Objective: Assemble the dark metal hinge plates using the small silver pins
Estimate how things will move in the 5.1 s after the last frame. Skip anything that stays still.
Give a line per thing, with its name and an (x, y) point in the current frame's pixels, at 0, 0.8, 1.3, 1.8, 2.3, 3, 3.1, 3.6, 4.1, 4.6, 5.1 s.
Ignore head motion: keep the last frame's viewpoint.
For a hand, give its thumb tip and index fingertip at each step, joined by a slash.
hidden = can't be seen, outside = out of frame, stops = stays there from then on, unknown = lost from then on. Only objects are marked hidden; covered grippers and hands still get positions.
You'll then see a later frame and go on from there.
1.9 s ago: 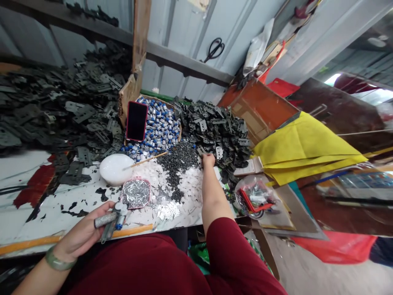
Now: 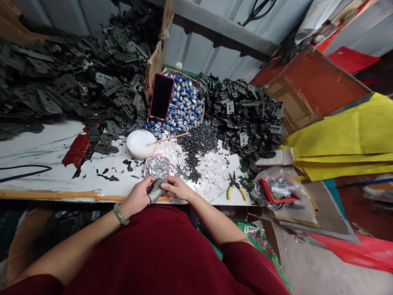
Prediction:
dark hinge base plate: (154, 193) (151, 188) (154, 192) (153, 194) (151, 192) (147, 189) (148, 191) (155, 195) (152, 196) (152, 199) (153, 199)
dark hinge cover plate: (157, 189) (154, 185) (156, 190) (154, 192) (153, 190) (148, 187) (149, 189) (157, 193) (154, 194) stops
left hand: (161, 194)/(162, 183) (157, 181)/(159, 178) (159, 191)/(157, 186) (156, 194)/(157, 187) (158, 181)/(160, 183) (151, 176)/(153, 180) (153, 179)/(155, 182) (152, 191)/(153, 193) (155, 197)/(154, 195) (153, 201)/(153, 198) (153, 200)/(153, 199)
right hand: (160, 184)/(165, 188) (163, 179)/(159, 176) (157, 180)/(160, 183) (155, 183)/(156, 186) (189, 167)/(188, 167) (157, 180)/(157, 181) (158, 180)/(157, 180) (156, 185)/(161, 187) (156, 188)/(159, 190) (150, 209)/(157, 196) (151, 206)/(159, 196)

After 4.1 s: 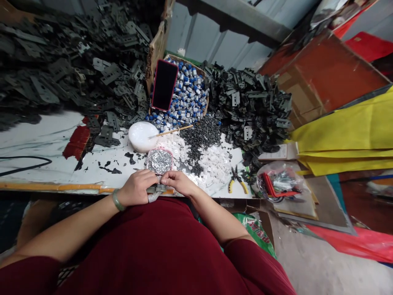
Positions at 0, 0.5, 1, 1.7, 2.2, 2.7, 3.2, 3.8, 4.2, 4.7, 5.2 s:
dark hinge base plate: (156, 189) (156, 192) (157, 193) (149, 173) (143, 173) hidden hidden hidden hidden hidden hidden
dark hinge cover plate: (158, 188) (158, 190) (159, 190) (150, 170) (144, 171) hidden hidden hidden hidden hidden hidden
dark hinge base plate: hidden hidden hidden (103, 137) (103, 137) (101, 131) (101, 144) (152, 174) (151, 176) (149, 176) (151, 172)
left hand: (159, 190)/(157, 188) (157, 194)/(157, 191) (158, 193)/(157, 192) (149, 168)/(150, 167) (149, 166)/(146, 167) (102, 140)/(100, 138) (106, 149)/(100, 143) (158, 173)/(151, 170) (158, 173)/(150, 172) (155, 171)/(150, 171) (157, 169)/(149, 168)
right hand: (160, 181)/(162, 184) (154, 202)/(161, 189) (156, 199)/(163, 189) (149, 175)/(154, 182) (137, 190)/(138, 179) (161, 158)/(162, 152) (164, 156)/(161, 155) (158, 164)/(159, 164) (157, 166)/(157, 167) (160, 160)/(161, 160) (158, 162)/(159, 165)

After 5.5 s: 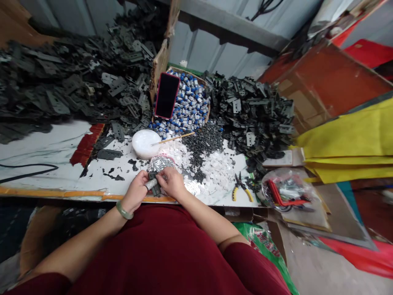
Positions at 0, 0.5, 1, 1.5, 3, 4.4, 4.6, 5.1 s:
dark hinge base plate: (155, 184) (159, 184) (162, 187) (161, 188) (163, 187) (163, 189) (161, 189) (159, 176)
left hand: (160, 182)/(151, 178) (163, 184)/(160, 178) (165, 187)/(162, 182) (164, 189)/(161, 181) (166, 188)/(166, 180) (169, 186)/(164, 181) (167, 188)/(161, 181) (161, 173)/(153, 169)
right hand: (156, 175)/(158, 178) (187, 177)/(186, 179) (167, 182)/(167, 184) (177, 170)/(177, 172) (168, 175)/(168, 178) (185, 139)/(183, 137) (182, 137)/(181, 135) (164, 174)/(161, 172)

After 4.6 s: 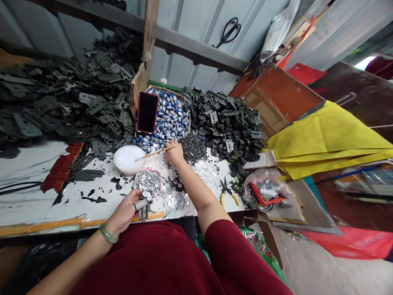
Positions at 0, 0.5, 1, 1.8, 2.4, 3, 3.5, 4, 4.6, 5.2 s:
dark hinge base plate: (144, 206) (142, 192) (136, 195) (118, 212) (133, 212) (144, 208) (139, 201) (138, 201) (143, 208) (146, 209)
dark hinge cover plate: hidden hidden hidden hidden hidden (213, 157) (178, 164) (147, 195) (145, 204) (148, 205)
small blue and white part: hidden (145, 187) (142, 197) (126, 214) (138, 214) (150, 210) (145, 202) hidden hidden hidden
left hand: (151, 203)/(145, 197) (145, 189)/(136, 184) (139, 188)/(135, 186) (127, 202)/(130, 196) (138, 203)/(140, 198) (150, 199)/(152, 191) (143, 195)/(142, 190) (141, 199)/(138, 192) (150, 208)/(151, 197) (154, 207)/(151, 201)
right hand: (165, 149)/(164, 147) (148, 189)/(145, 187) (164, 156)/(162, 161) (167, 141)/(167, 149) (209, 153)/(209, 152) (209, 160)/(211, 157) (181, 165)/(180, 167) (150, 197)/(155, 197) (148, 198)/(154, 202) (171, 183)/(169, 184)

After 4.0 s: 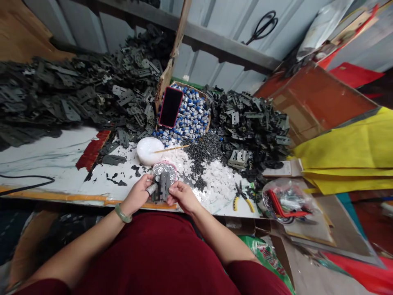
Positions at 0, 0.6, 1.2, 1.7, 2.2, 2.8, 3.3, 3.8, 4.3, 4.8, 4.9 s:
dark hinge base plate: (156, 190) (160, 197) (163, 198) (161, 197) (162, 200) (161, 197) (162, 201) (163, 204) (164, 204) (156, 189) (154, 188)
dark hinge cover plate: (164, 186) (162, 194) (165, 195) (163, 194) (162, 198) (163, 195) (164, 200) (165, 203) (166, 202) (158, 186) (156, 185)
left hand: (159, 188)/(156, 182) (167, 198)/(168, 188) (170, 198)/(167, 192) (170, 197)/(167, 192) (166, 200)/(166, 195) (167, 190)/(167, 193) (163, 196)/(162, 197) (165, 201)/(165, 200) (165, 207)/(167, 200) (154, 192)/(155, 181) (154, 186)/(156, 181)
right hand: (168, 188)/(171, 189) (166, 188)/(170, 193) (185, 178)/(184, 180) (172, 181)/(170, 182) (163, 189)/(163, 193) (186, 175)/(185, 177) (166, 194)/(167, 190) (167, 197)/(169, 193) (164, 217)/(168, 200) (155, 195)/(162, 196) (153, 191)/(161, 195)

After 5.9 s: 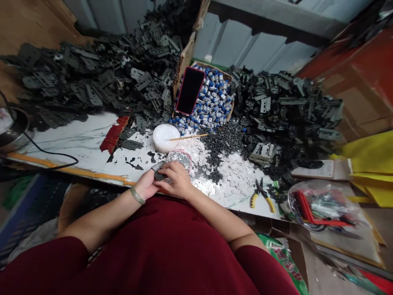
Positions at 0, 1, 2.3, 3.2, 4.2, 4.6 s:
dark hinge base plate: (131, 145) (145, 159) (170, 173) (170, 172) (173, 175) (175, 176)
left hand: (165, 166)/(166, 166) (143, 159)/(141, 161) (173, 173)/(168, 170) (174, 172)/(167, 168) (175, 177)/(170, 172) (178, 178)/(173, 173)
right hand: (153, 184)/(156, 173) (177, 160)/(178, 162) (179, 162)/(179, 163) (179, 163)/(179, 166) (202, 169)/(200, 171) (191, 177)/(191, 179)

